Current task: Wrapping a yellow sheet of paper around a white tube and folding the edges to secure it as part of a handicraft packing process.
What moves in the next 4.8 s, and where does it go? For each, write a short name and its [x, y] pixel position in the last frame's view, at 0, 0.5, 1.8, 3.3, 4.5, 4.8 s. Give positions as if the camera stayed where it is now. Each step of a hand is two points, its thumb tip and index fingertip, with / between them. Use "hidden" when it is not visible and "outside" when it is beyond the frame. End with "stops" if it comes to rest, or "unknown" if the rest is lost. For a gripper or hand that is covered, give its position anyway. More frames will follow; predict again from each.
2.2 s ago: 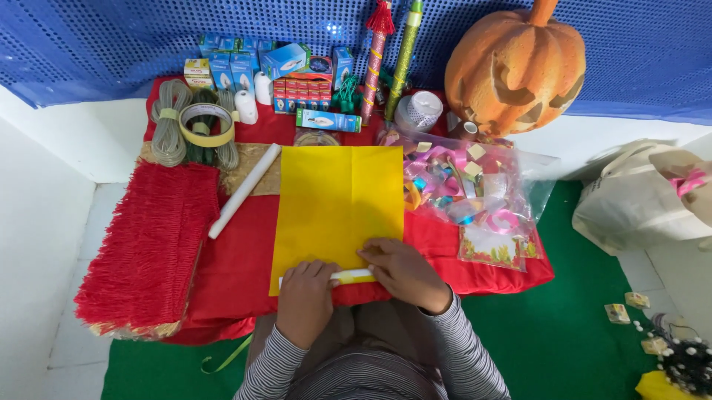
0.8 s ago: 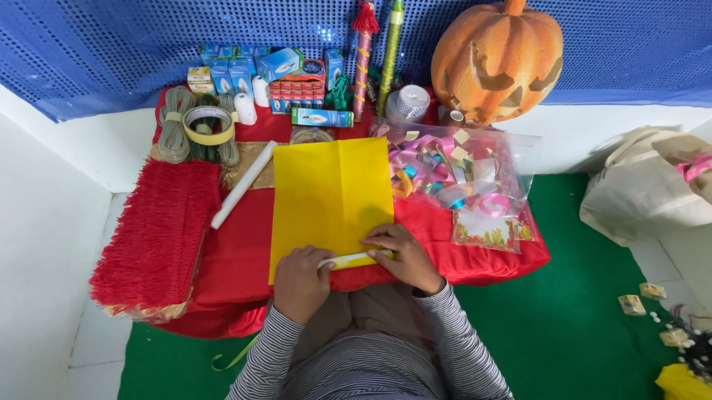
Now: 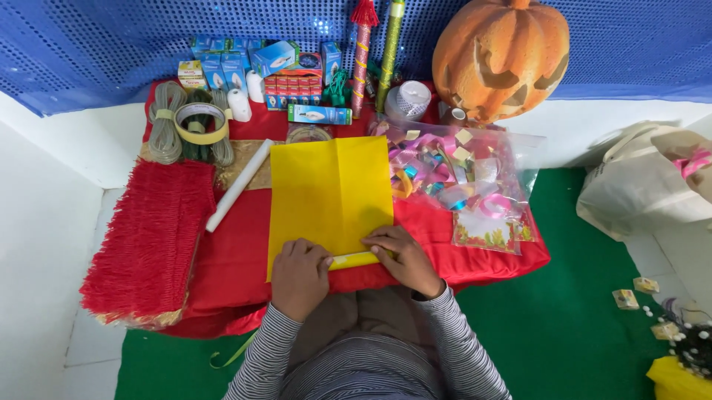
left hand: [328, 256]/[326, 259] [327, 262]/[324, 258] [319, 274]/[329, 260] [318, 273]/[326, 259] [340, 301]/[343, 281] [334, 293]/[337, 272]
right hand: [372, 246]/[363, 241] [409, 228]/[400, 221] [351, 272]/[354, 255] [343, 276]/[339, 267] stops

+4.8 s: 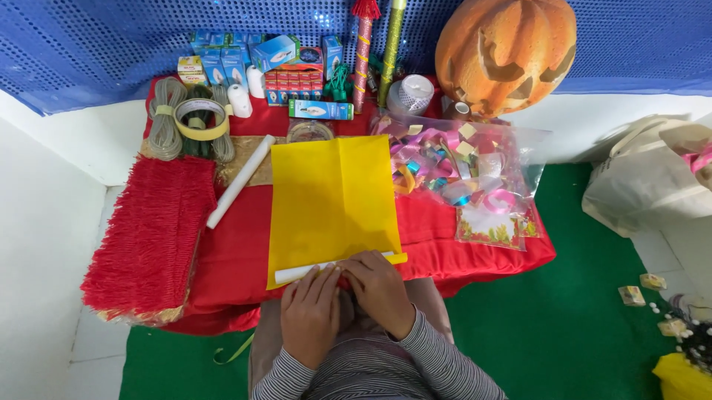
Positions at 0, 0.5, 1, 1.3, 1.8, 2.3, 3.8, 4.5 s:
left hand: [335, 292]/[338, 270] [335, 285]/[336, 261] [333, 278]/[336, 254] [333, 275]/[338, 252] [336, 271]/[337, 253] [334, 219]/[332, 211] [306, 207]/[311, 204] [335, 269]/[334, 261]

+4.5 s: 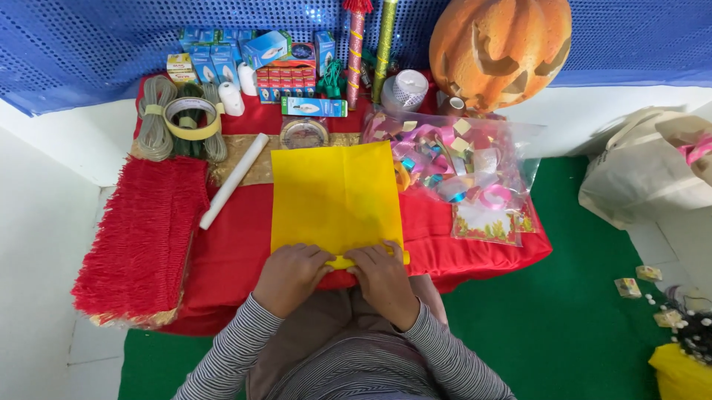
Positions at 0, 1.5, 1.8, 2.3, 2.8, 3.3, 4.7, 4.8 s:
left hand: [330, 268]/[329, 260] [317, 269]/[311, 260] [315, 266]/[310, 259] [312, 262]/[307, 250] [302, 263]/[294, 256] [298, 255]/[287, 251] [352, 261]/[347, 247] [348, 259]/[346, 242]
right hand: [349, 266]/[345, 255] [378, 264]/[376, 253] [380, 260]/[377, 253] [382, 257]/[378, 252] [383, 258]/[377, 250] [383, 252]/[380, 249] [383, 250]/[383, 241] [383, 250]/[383, 241]

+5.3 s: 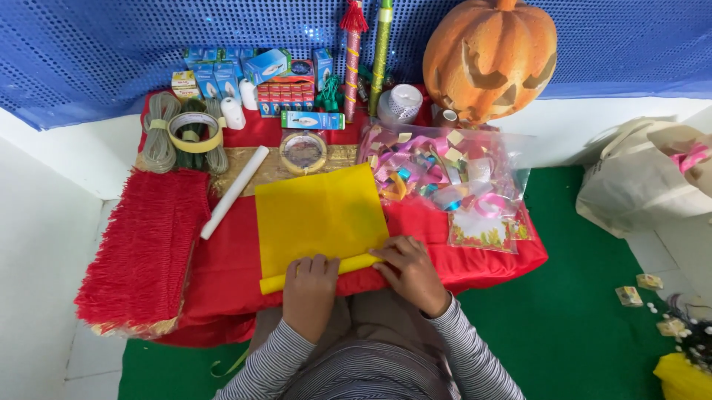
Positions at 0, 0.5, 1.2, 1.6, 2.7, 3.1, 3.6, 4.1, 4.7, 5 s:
yellow paper sheet: [322, 227] [296, 240] [297, 240] [296, 240] [295, 241] [295, 241] [295, 239] [296, 239] [300, 237] [301, 236]
left hand: [332, 272]/[334, 259] [310, 288]/[313, 268] [310, 285]/[313, 267] [311, 285]/[313, 267] [313, 284]/[312, 266] [312, 285]/[313, 265] [311, 284]/[311, 269] [310, 285]/[315, 262] [308, 278]/[316, 265] [309, 274]/[308, 262]
right hand: [375, 265]/[370, 248] [384, 253]/[396, 248] [395, 251]/[409, 259] [395, 255]/[413, 263] [406, 262]/[416, 281] [387, 261]/[402, 277] [307, 270]/[307, 254] [312, 261]/[309, 254] [334, 270]/[335, 268] [336, 286]/[332, 264]

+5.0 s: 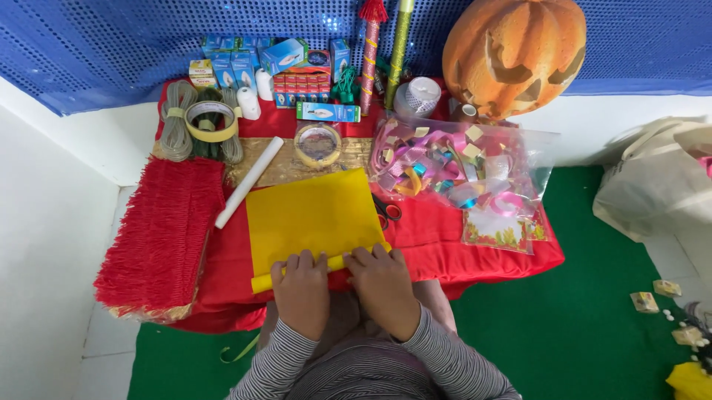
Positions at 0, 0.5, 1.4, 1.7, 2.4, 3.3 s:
yellow paper sheet: [316, 228] [315, 226] [313, 220] [314, 219] [321, 214] [331, 210]
left hand: [322, 265]/[322, 254] [344, 292]/[322, 262] [354, 290]/[319, 242] [353, 284]/[318, 236] [338, 264]/[315, 219] [350, 252]/[325, 198]
right hand: [349, 278]/[346, 257] [352, 288]/[348, 255] [351, 272]/[349, 243] [346, 268]/[348, 236] [346, 262]/[346, 227] [353, 259]/[345, 219]

